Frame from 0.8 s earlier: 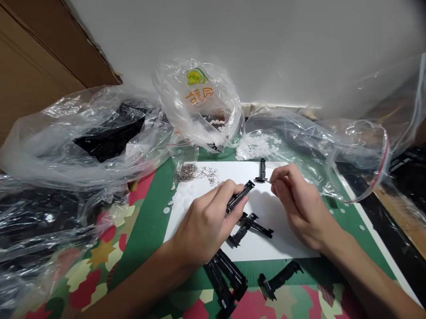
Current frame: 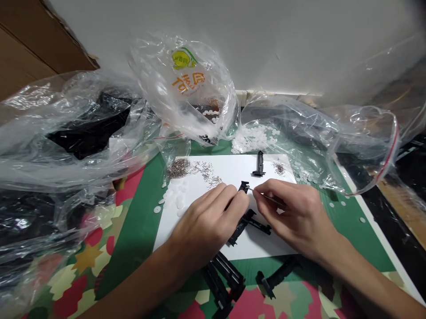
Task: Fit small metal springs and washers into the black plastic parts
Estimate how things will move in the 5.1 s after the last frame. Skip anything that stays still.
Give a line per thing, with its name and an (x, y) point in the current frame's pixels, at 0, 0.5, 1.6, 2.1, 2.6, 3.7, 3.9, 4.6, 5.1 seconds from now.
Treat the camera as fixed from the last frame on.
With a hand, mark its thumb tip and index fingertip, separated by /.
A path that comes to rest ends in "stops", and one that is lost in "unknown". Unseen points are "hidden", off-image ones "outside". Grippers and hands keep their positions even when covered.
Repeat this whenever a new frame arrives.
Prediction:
long black plastic part: (242, 191) (246, 190) (234, 196) (240, 192) (241, 192) (231, 202) (233, 201) (239, 206) (243, 206)
thin metal tool: (270, 198) (278, 196) (276, 194) (275, 197) (274, 197) (267, 177) (265, 181) (270, 189) (269, 189)
left hand: (238, 203)/(240, 219) (241, 203)/(245, 216) (243, 193)/(243, 190) (247, 197)/(242, 201) (249, 195)/(245, 195) (241, 187)/(248, 198) (243, 189)/(250, 202) (256, 208)/(257, 217) (251, 207)/(248, 220)
right hand: (261, 197)/(261, 209) (261, 193)/(264, 204) (260, 193)/(253, 196) (261, 196)/(255, 200) (260, 196)/(254, 200) (268, 180)/(268, 185) (266, 183)/(270, 190) (275, 185)/(275, 190) (269, 187)/(266, 194)

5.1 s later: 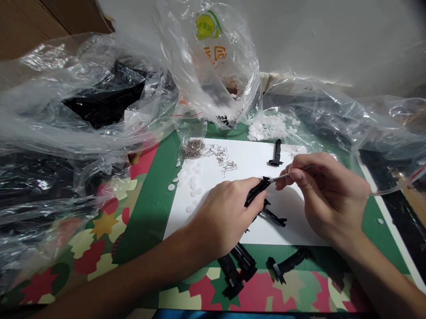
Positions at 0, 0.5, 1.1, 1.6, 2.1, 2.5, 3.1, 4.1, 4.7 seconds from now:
long black plastic part: (256, 191) (256, 192) (255, 189) (252, 187) (248, 192) (254, 192) (260, 204) (260, 196) outside
thin metal tool: (292, 174) (287, 177) (314, 167) hidden hidden hidden hidden hidden hidden
left hand: (266, 192)/(260, 205) (263, 193)/(264, 199) (268, 192)/(268, 196) (270, 188)/(264, 203) (267, 188)/(265, 204) (262, 189)/(271, 186) (267, 201)/(274, 205) (266, 197)/(271, 201) (253, 147)/(242, 147)
right hand: (291, 172)/(288, 179) (287, 175)/(281, 184) (330, 156)/(326, 164) (282, 172)/(272, 169) (274, 186)/(267, 184) (279, 185)/(272, 181) (277, 195)/(273, 185) (282, 196)/(279, 185) outside

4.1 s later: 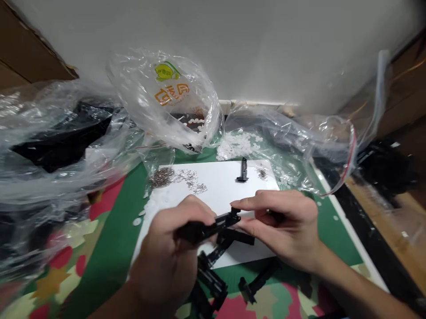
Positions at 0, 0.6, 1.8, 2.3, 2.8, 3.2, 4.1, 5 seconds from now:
long black plastic part: (210, 228) (325, 144) hidden hidden hidden hidden hidden hidden
long black plastic part: (240, 237) (240, 237) (240, 237) (223, 231) (235, 222) (211, 199) (226, 207) (223, 204)
left hand: (210, 229)/(214, 233) (206, 180)/(204, 177) (157, 172)/(165, 176) (204, 202)/(209, 209) (223, 208)/(230, 210) (218, 201)/(221, 202) (219, 210)/(235, 211) (221, 208)/(231, 214)
right hand: (235, 222)/(233, 211) (330, 169)/(346, 153) (324, 228)/(312, 217) (235, 234)/(233, 231) (234, 225)/(240, 230) (263, 191)/(258, 191) (244, 200)/(246, 205) (238, 211)/(220, 207)

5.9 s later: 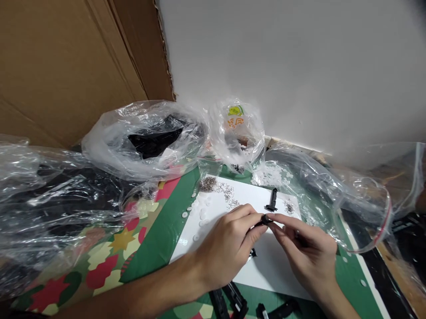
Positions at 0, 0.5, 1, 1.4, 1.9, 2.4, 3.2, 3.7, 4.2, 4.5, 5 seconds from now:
long black plastic part: (264, 221) (276, 240) (283, 318) outside (261, 249) (261, 241) (262, 239) (255, 204) (251, 201) (242, 197) (249, 197)
small white plastic washer: hidden hidden hidden hidden (278, 230) (276, 228) (274, 229) (259, 202) hidden hidden hidden
left hand: (264, 225)/(263, 239) (276, 246)/(281, 245) outside outside (268, 245)/(277, 253) (269, 238)/(273, 246) (267, 237)/(270, 249) (259, 209)/(262, 218) (256, 197)/(250, 219) (254, 194)/(244, 216) (262, 195)/(249, 215)
right hand: (276, 227)/(268, 220) (300, 218)/(286, 212) (216, 226)/(209, 224) (218, 218)/(213, 220) (283, 231)/(281, 233) (282, 226)/(278, 226) (280, 231)/(276, 233) (301, 199)/(295, 205) (310, 199)/(303, 207) (380, 236)/(360, 235) (392, 284)/(386, 279)

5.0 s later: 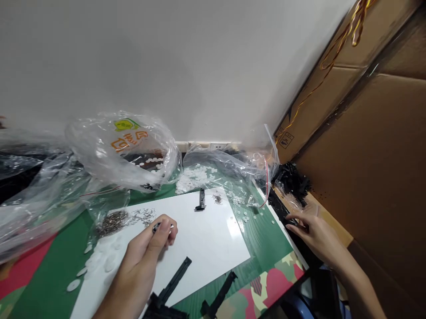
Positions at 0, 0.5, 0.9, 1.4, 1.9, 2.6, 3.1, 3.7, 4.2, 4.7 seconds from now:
long black plastic part: (158, 228) (170, 230) (176, 235) (170, 236) (170, 237) (169, 263) (170, 261) (171, 252) (172, 262) (183, 251)
small white plastic washer: hidden (173, 228) (184, 233) (174, 232) hidden hidden hidden hidden hidden hidden
small black plastic cap: hidden hidden (277, 209) (184, 229) (175, 232) (179, 237) (179, 239) (177, 243) (184, 251) (187, 249)
left hand: (169, 219)/(167, 245) (169, 226)/(181, 231) (181, 233)/(185, 230) (175, 234)/(177, 230) (175, 234)/(177, 236) (176, 235)/(180, 241) (182, 237)/(191, 254) (170, 235)/(176, 269) (185, 254)/(183, 281) (182, 254)/(189, 287)
right hand: (287, 223)/(287, 221) (281, 216)/(285, 220) (274, 210)/(280, 218) (194, 226)/(183, 236) (191, 235)/(177, 235) (198, 236)/(181, 234) (195, 243)/(177, 239) (175, 263)/(179, 237) (181, 253)/(195, 260) (188, 235)/(196, 251)

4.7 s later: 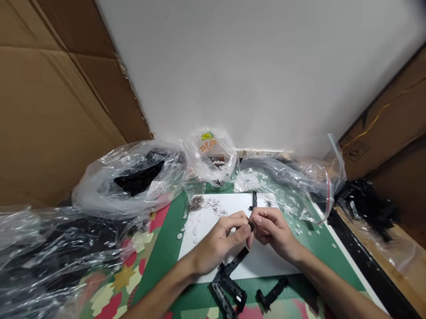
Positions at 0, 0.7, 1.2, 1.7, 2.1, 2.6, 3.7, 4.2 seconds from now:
long black plastic part: (249, 226) (229, 211) (247, 211) (240, 212) (245, 209) (244, 208) (245, 204) (245, 210)
small black plastic cap: (252, 225) (225, 201) hidden hidden hidden hidden hidden hidden
left hand: (252, 225)/(254, 253) (230, 201)/(233, 208) (244, 208)/(243, 212) (243, 213)/(243, 217) (244, 211)/(245, 209) (253, 221)/(258, 226) (245, 214)/(252, 221) (249, 217)/(248, 231)
right hand: (252, 215)/(255, 231) (275, 208)/(273, 210) (272, 210)/(273, 215) (271, 213)/(270, 214) (270, 219)/(269, 223) (252, 219)/(253, 224) (262, 215)/(258, 219) (258, 224)/(251, 225)

